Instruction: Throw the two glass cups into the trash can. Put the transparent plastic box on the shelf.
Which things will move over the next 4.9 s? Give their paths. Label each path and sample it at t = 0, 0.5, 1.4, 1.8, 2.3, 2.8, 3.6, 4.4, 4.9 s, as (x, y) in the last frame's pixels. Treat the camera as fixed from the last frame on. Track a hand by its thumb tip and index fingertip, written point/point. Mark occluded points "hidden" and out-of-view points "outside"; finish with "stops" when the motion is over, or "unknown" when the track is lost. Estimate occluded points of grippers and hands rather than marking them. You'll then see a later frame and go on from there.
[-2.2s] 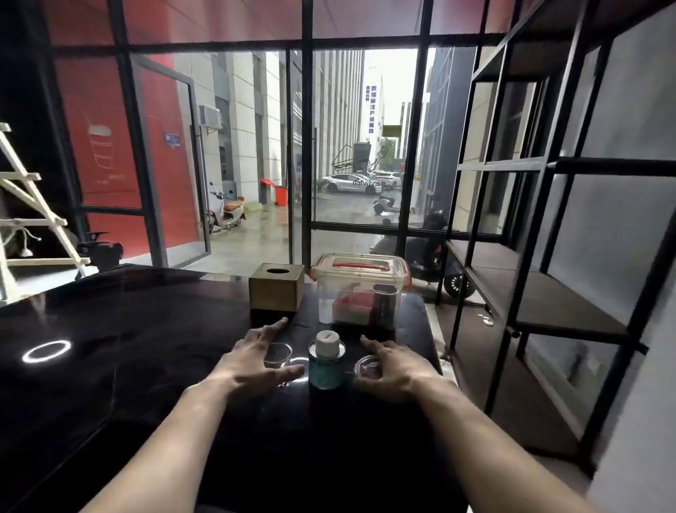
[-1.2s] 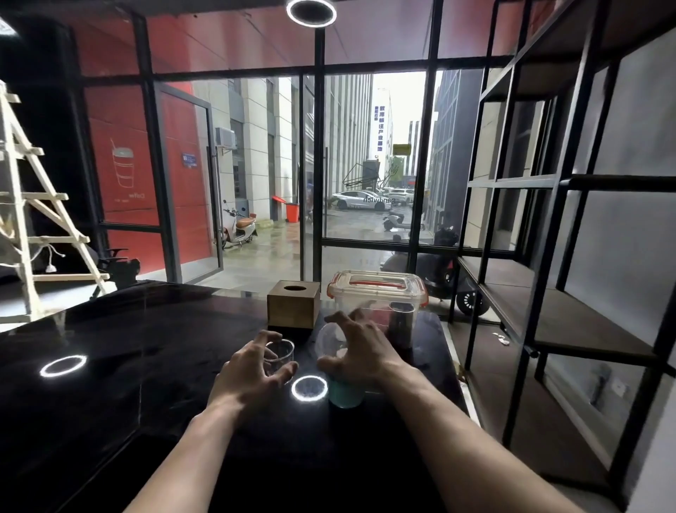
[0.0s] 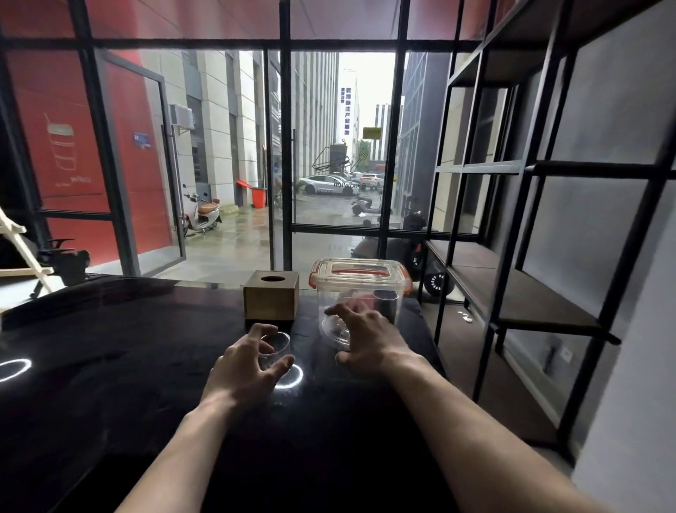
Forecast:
clear glass cup: (274, 350) (428, 337) (497, 468) outside outside hidden hidden hidden hidden
clear glass cup: (337, 328) (506, 323) (527, 469) outside outside hidden hidden hidden hidden
left hand: (296, 358)/(279, 329) (447, 350)/(429, 316) (512, 475)/(486, 447) outside/(446, 504) outside outside outside outside/(611, 499) (496, 365)/(457, 336)
right hand: (339, 359)/(327, 310) (514, 354)/(493, 303) (535, 487)/(514, 446) outside/(469, 496) outside outside outside outside (528, 385)/(508, 349)

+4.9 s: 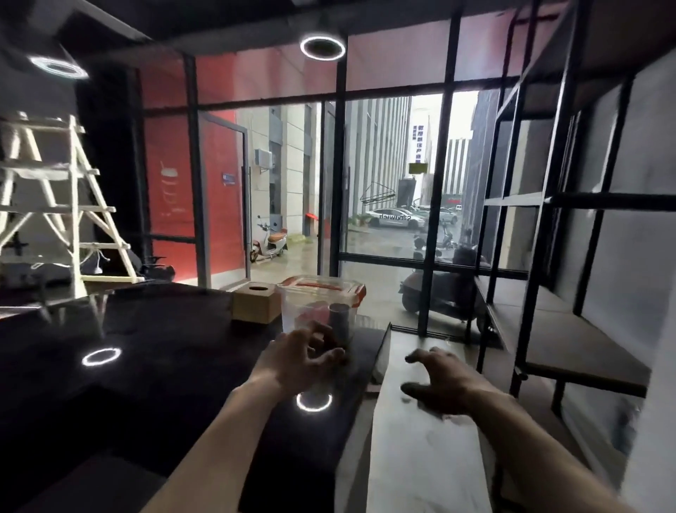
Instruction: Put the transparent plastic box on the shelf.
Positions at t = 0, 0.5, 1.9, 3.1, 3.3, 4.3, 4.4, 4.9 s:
transparent plastic box with orange handle: (321, 308) (321, 308) (431, 318) (533, 389) (515, 362) (458, 280) (454, 276) (450, 263)
left hand: (344, 355)/(332, 332) (272, 269)/(261, 269) (394, 284)/(381, 282) (496, 357)/(473, 349) (482, 337)/(465, 333) (445, 269)/(435, 270) (443, 266)/(433, 267) (438, 255)/(433, 256)
right hand: (399, 387)/(404, 358) (333, 282)/(356, 284) (489, 305)/(500, 307) (599, 379)/(610, 377) (566, 352)/(574, 351) (476, 270)/(481, 274) (474, 268)/(478, 271) (466, 258)/(469, 261)

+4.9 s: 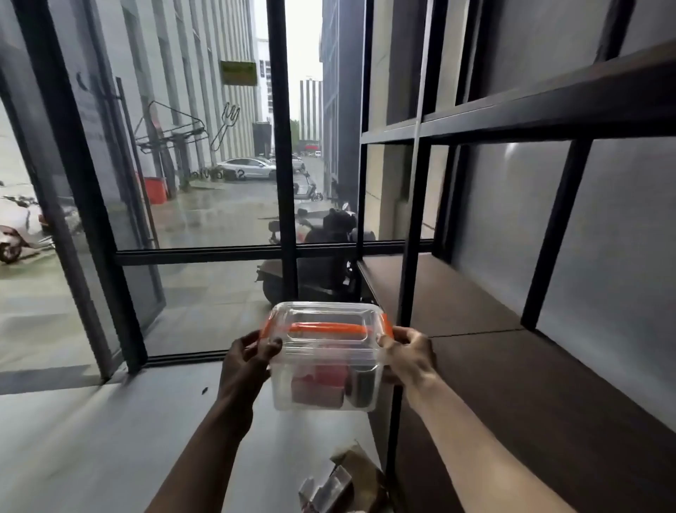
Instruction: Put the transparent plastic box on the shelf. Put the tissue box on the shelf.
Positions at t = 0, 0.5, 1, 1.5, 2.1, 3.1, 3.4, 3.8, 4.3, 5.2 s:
transparent plastic box with orange handle: (326, 354) (457, 328) (599, 412) (610, 498) (583, 505) outside stops
left hand: (280, 341)/(266, 331) (424, 302)/(418, 296) (550, 361)/(549, 355) (556, 435)/(561, 419) (537, 453)/(538, 434) outside unknown
right hand: (376, 330)/(385, 329) (504, 325)/(515, 322) (666, 433)/outside outside outside outside unknown

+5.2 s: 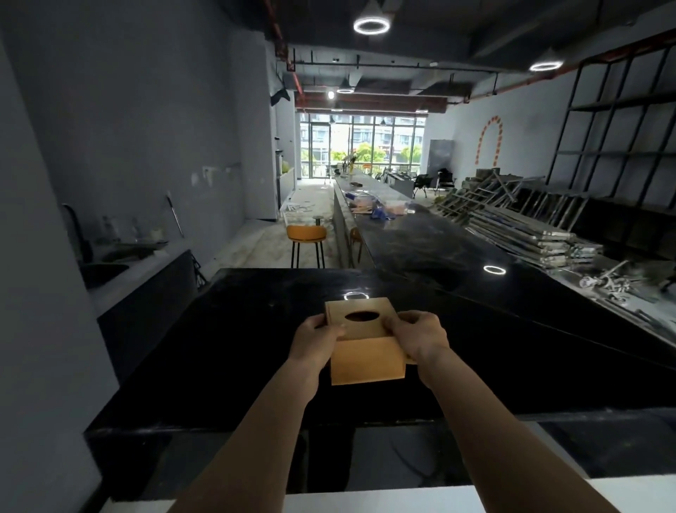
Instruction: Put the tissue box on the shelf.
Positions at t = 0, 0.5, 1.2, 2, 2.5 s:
wooden tissue box: (364, 340) (64, 367) hidden hidden hidden
left hand: (343, 327)/(333, 316) outside unknown
right hand: (384, 313)/(393, 314) (82, 319)/(121, 308) unknown

